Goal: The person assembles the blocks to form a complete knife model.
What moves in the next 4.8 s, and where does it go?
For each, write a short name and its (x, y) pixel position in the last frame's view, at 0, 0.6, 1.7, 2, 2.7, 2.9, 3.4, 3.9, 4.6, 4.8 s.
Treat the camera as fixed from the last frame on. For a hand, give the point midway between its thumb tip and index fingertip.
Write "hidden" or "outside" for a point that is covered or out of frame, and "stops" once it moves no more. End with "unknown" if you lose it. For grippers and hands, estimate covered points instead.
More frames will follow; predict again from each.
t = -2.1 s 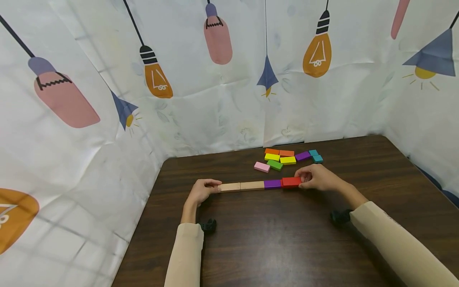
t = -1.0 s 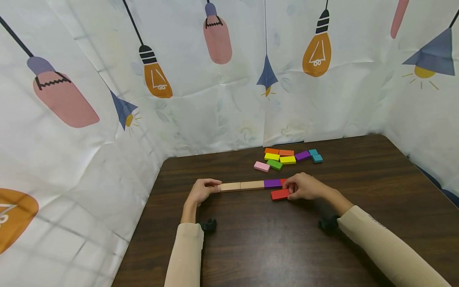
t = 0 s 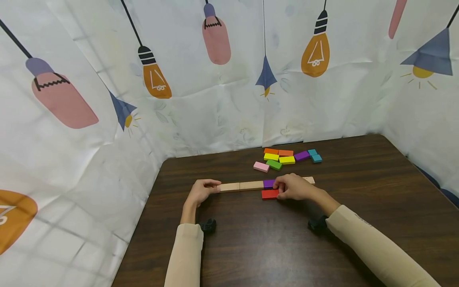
red block: (270, 194) (266, 192) (258, 192) stops
right hand: (271, 196) (266, 195) (258, 194) (257, 194) (256, 194) (256, 193) (275, 174) (297, 159) (299, 153) (299, 154)

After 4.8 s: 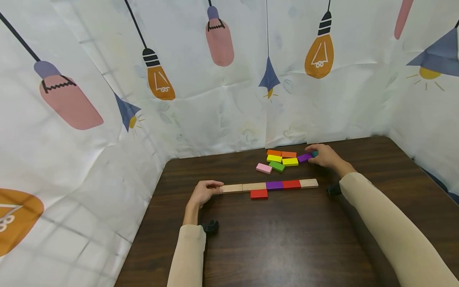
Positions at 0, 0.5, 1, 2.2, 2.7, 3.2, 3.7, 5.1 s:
purple block: (305, 157) (306, 159) (308, 160) (301, 179) (294, 191) (289, 193) (285, 194) (278, 193)
right hand: (302, 156) (304, 160) (306, 161) (298, 182) (291, 192) (286, 195) (281, 197) (277, 195)

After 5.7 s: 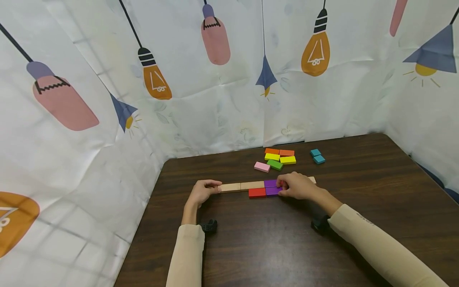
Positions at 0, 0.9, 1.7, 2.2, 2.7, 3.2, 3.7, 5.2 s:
yellow block: (288, 159) (288, 159) (288, 159) (288, 160) (289, 162) (290, 164) (294, 163) (299, 191)
right hand: (273, 192) (273, 193) (284, 163) (287, 160) (288, 163) (290, 166) (294, 165) (300, 192)

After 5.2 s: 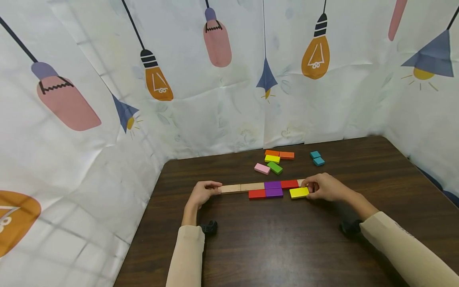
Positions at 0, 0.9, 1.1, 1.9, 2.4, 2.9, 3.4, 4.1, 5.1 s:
right hand: (300, 194) (299, 194) (296, 194) (292, 193) (292, 193) (292, 193) (284, 177) (273, 167) (272, 169)

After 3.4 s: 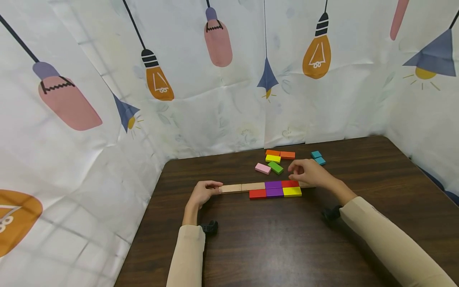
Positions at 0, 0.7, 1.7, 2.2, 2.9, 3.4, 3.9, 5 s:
green block: (275, 167) (275, 167) (276, 167) (282, 170) (282, 171) (286, 171) (285, 171) (275, 202)
right hand: (285, 177) (274, 167) (273, 169) (279, 171) (280, 172) (283, 172) (283, 173) (273, 204)

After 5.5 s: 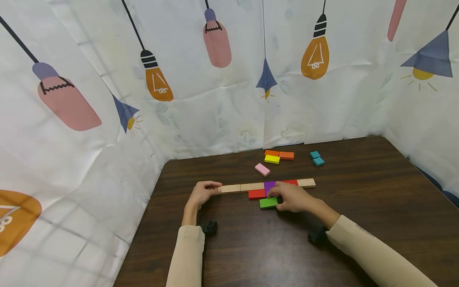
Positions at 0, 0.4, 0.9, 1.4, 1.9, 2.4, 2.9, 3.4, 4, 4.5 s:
green block: (269, 203) (264, 202) (264, 203) (263, 203) (259, 201) stops
right hand: (266, 205) (262, 205) (262, 206) (261, 205) (257, 204) (255, 204) (254, 204) (255, 203) (266, 173) (261, 169)

